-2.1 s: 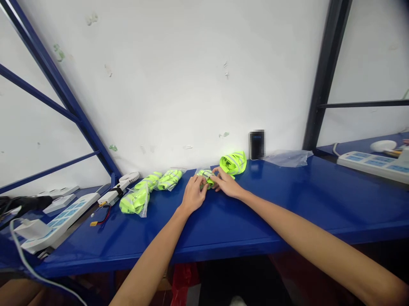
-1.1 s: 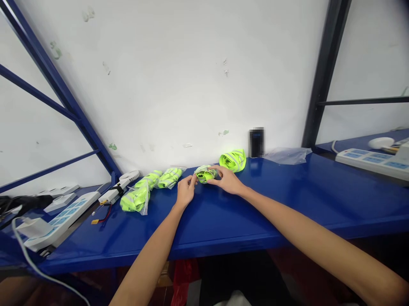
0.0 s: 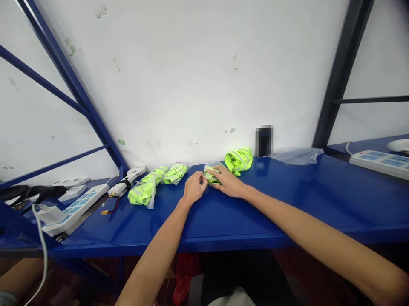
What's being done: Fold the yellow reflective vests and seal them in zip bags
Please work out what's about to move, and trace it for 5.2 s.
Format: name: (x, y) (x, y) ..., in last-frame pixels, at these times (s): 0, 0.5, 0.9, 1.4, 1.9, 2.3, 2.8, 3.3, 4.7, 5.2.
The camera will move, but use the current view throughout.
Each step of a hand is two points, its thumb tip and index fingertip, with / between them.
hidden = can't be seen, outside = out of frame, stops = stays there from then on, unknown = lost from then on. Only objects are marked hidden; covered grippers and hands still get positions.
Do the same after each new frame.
yellow reflective vest: (212, 176) (212, 172) (212, 175) (209, 175) (199, 178) (199, 178) (198, 180) (196, 181) (200, 182) (202, 183)
left hand: (204, 179)/(205, 181) (206, 180)/(207, 183) (204, 177)/(206, 181) (205, 175)/(203, 165) (205, 172)/(203, 166) (208, 170)/(204, 167) (212, 170)/(206, 173) (212, 170)/(207, 172) (215, 167)/(217, 171) (217, 170)/(216, 172)
right hand: (214, 184)/(206, 171) (214, 178)/(210, 166) (217, 179)/(211, 168) (217, 170)/(212, 169) (219, 182)/(211, 175) (217, 179)/(210, 169) (215, 174)/(210, 174) (214, 174)/(213, 175) stops

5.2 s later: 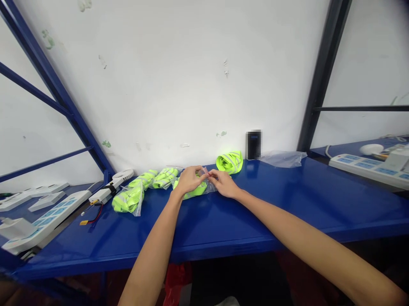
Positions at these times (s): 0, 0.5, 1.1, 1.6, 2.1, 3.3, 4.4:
yellow reflective vest: (192, 187) (192, 188) (192, 188) (192, 188) (192, 188) (191, 188) (166, 194)
clear zip bag: (197, 184) (196, 185) (196, 186) (196, 187) (196, 186) (195, 186) (172, 192)
left hand: (208, 174)/(207, 175) (206, 172)/(205, 173) (208, 177)/(205, 178) (206, 176)/(204, 177) (206, 174)/(205, 175) (205, 172)/(205, 176) (179, 193)/(181, 186)
right hand: (208, 177)/(206, 179) (208, 180)/(208, 184) (207, 181)/(208, 185) (210, 184)/(208, 185) (213, 187)/(210, 186) (207, 178)/(207, 181) (225, 171)/(224, 169)

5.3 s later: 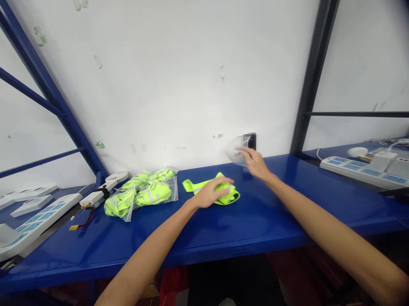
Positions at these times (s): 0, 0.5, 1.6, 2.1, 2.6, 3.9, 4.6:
yellow reflective vest: (221, 190) (223, 189) (211, 200) (202, 182) (197, 182) (201, 180) (203, 171)
clear zip bag: (238, 150) (210, 166) (249, 170) stops
left hand: (229, 190)/(231, 180) (206, 177)/(206, 178) (227, 210)/(229, 188) (200, 170)/(200, 169) (194, 170)/(199, 171) (186, 167)/(184, 158) (172, 163)/(172, 162)
right hand: (241, 152)/(237, 150) (224, 168)/(219, 170) (215, 181)/(216, 180) (223, 172)/(219, 166) (203, 191)/(195, 172) (208, 187)/(200, 165) (219, 158)/(220, 149)

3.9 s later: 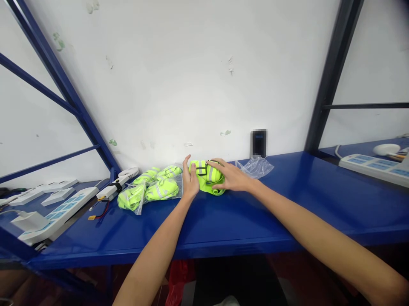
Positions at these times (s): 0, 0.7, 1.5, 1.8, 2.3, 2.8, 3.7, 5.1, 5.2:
yellow reflective vest: (208, 177) (210, 168) (215, 170) (210, 166) (212, 172) (214, 183) (212, 188) (214, 187) (217, 184)
left hand: (193, 164)/(191, 155) (180, 160)/(179, 159) (203, 161)/(208, 165) (192, 158)/(191, 159) (192, 153)/(196, 152) (206, 164)/(206, 163) (200, 161)/(207, 159) (206, 176)/(210, 166) (208, 177)/(209, 158)
right hand: (214, 184)/(207, 162) (227, 155)/(227, 146) (225, 168)/(217, 158) (231, 164)/(224, 149) (216, 158)/(208, 151) (215, 169)/(210, 156) (218, 172)/(214, 155) (215, 170)/(217, 159) (217, 167)/(219, 156)

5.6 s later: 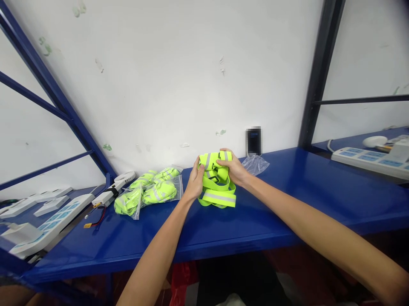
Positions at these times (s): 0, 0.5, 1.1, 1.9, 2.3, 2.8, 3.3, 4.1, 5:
yellow reflective vest: (217, 178) (212, 176) (211, 172) (214, 181) (217, 181) (222, 169) (201, 182) (216, 143) (207, 167)
left hand: (204, 165)/(201, 155) (203, 170)/(196, 153) (207, 168)/(201, 159) (209, 179)/(201, 162) (210, 176)/(202, 158) (218, 202)/(214, 185) (156, 217)/(173, 203) (203, 172)/(208, 170) (214, 176)/(206, 154)
right hand: (218, 161)/(222, 150) (218, 154)/(213, 155) (214, 162)/(217, 151) (218, 169)/(216, 146) (217, 164)/(216, 152) (228, 156)/(230, 149) (220, 175)/(206, 166) (215, 138)/(216, 138) (208, 168)/(207, 166)

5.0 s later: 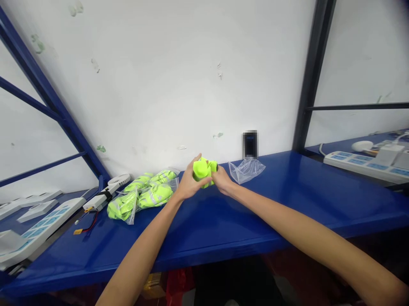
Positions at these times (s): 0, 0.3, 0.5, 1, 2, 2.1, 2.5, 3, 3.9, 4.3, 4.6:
yellow reflective vest: (204, 171) (205, 176) (204, 178) (201, 187) (210, 202) (208, 205) (214, 195) (209, 188) (212, 193) (213, 197) (213, 199)
clear zip bag: (247, 170) (247, 170) (247, 170) (247, 170) (247, 170) (247, 170) (247, 170) (237, 173) (231, 188) (236, 192) (239, 195)
left hand: (212, 180)/(204, 157) (213, 188)/(209, 170) (207, 180)/(206, 173) (197, 172)/(193, 162) (209, 195)/(216, 193) (209, 203)/(216, 193) (212, 198)/(211, 186) (207, 187)/(206, 180) (212, 191)/(209, 177) (213, 195)/(213, 189) (213, 194)/(212, 194)
right hand: (206, 172)/(204, 169) (205, 182)/(204, 173) (201, 183)/(202, 175) (205, 194)/(198, 183) (220, 210)/(213, 205) (221, 211)/(213, 211) (231, 181)/(224, 177) (232, 190)/(222, 165) (221, 207)/(206, 173) (224, 194)/(214, 172) (222, 198)/(211, 180)

